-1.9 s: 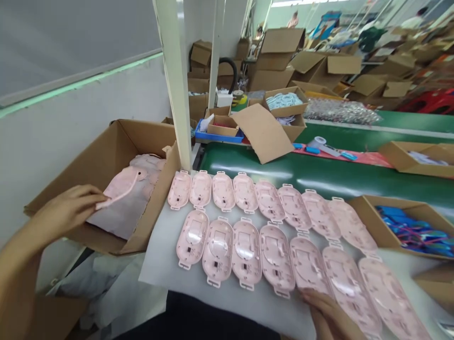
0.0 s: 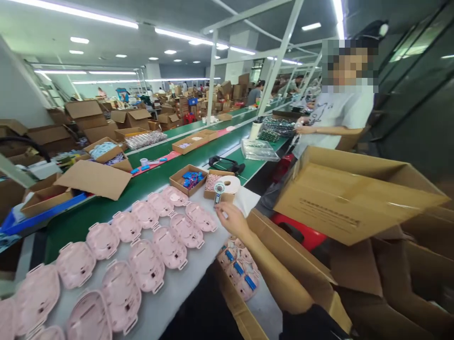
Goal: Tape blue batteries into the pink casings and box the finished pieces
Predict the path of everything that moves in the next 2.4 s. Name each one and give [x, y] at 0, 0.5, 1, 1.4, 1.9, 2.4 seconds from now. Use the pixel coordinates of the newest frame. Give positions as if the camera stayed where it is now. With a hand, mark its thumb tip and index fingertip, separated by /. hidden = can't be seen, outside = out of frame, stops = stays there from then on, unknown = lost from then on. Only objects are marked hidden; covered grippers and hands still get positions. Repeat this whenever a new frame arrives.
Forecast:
white tape roll: [228, 184] [232, 180] [206, 257] [144, 283] [83, 275] [120, 294]
right hand: [217, 210]/[213, 208] [238, 179]/[241, 187] [233, 262]/[222, 263] [182, 290]/[177, 275] [179, 288]/[179, 286] [153, 284]/[161, 280]

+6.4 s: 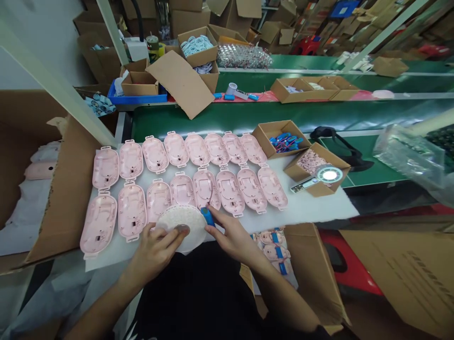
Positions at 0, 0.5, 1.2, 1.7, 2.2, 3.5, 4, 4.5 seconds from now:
white tape roll: [182, 228] [198, 245] [167, 225] [163, 224] [155, 230] hidden hidden [195, 202]
blue battery with wires: [208, 216] [290, 189] [224, 183] [224, 185] [226, 183] [230, 182] stops
left hand: [175, 240]/[187, 229] [186, 251]/[199, 246] [172, 237]/[174, 228] [169, 235]/[170, 227] [164, 244]/[162, 234] unknown
right hand: [206, 225]/[201, 206] [276, 192]/[275, 179] [228, 186]/[221, 181] [230, 184]/[224, 185] [221, 181]/[222, 175] [223, 248]/[215, 246] [274, 126]/[276, 127] [285, 149]/[282, 143]

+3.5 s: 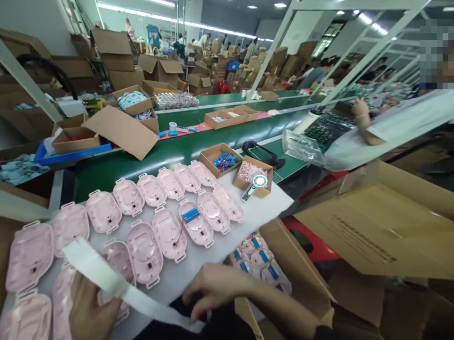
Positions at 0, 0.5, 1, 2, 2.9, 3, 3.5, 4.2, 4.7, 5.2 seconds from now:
white tape roll: hidden hidden [153, 261] [157, 283] [161, 290] [156, 291] [149, 289] [147, 279] [149, 274] [152, 269]
blue battery with wires: hidden hidden [218, 189] [197, 263] [232, 193] [212, 197] [206, 209] [210, 206] stops
right hand: [190, 307]/[182, 309] [210, 158]/[212, 158] [213, 184]/[213, 176] [194, 281]/[191, 249] [229, 197]/[229, 182] [212, 204]/[209, 191] [213, 208]/[206, 209] [197, 239]/[192, 215] [198, 268]/[191, 259] [211, 163]/[212, 161]

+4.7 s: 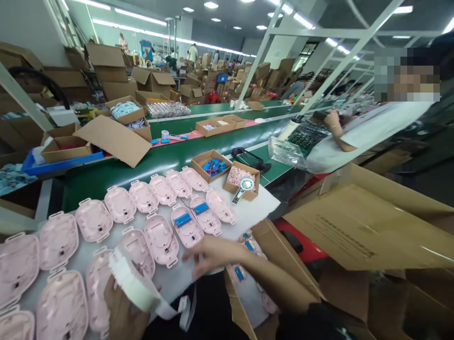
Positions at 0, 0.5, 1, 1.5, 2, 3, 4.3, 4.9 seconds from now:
white tape roll: [139, 277] [142, 273] [148, 288] [154, 292] [157, 299] [156, 284] [151, 283] [158, 295]
blue battery with wires: hidden hidden [211, 205] [193, 291] [184, 290] [194, 260] [214, 203] [215, 201]
right hand: [187, 268]/[180, 261] [201, 167]/[202, 166] [200, 194]/[202, 186] [184, 303]/[181, 263] [175, 304]/[166, 268] [189, 266]/[195, 245] [217, 205]/[212, 204] [217, 203]/[212, 194]

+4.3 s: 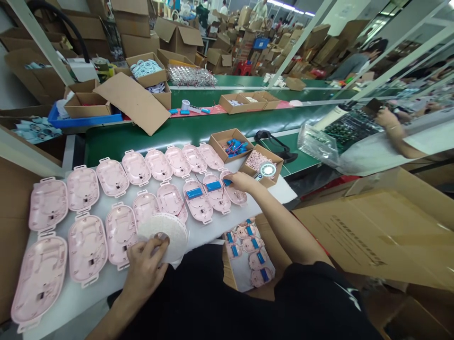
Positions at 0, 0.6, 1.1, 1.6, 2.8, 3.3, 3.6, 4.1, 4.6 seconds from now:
white tape roll: [162, 238] [169, 249] [165, 247] [160, 242] hidden hidden hidden [156, 246] [156, 250]
blue battery with wires: hidden hidden hidden hidden hidden hidden [236, 132] [194, 217] [186, 232]
left hand: [161, 253]/[168, 240] [169, 261]/[173, 254] [161, 261]/[168, 252] [168, 255]/[163, 242] unknown
right hand: [231, 185]/[226, 183] [231, 183]/[228, 173] [224, 185]/[227, 178] [213, 209]/[204, 200] [224, 143]/[227, 139] [227, 126]/[229, 128] [243, 120]/[234, 126] [193, 220]/[188, 201] [177, 251]/[177, 226]

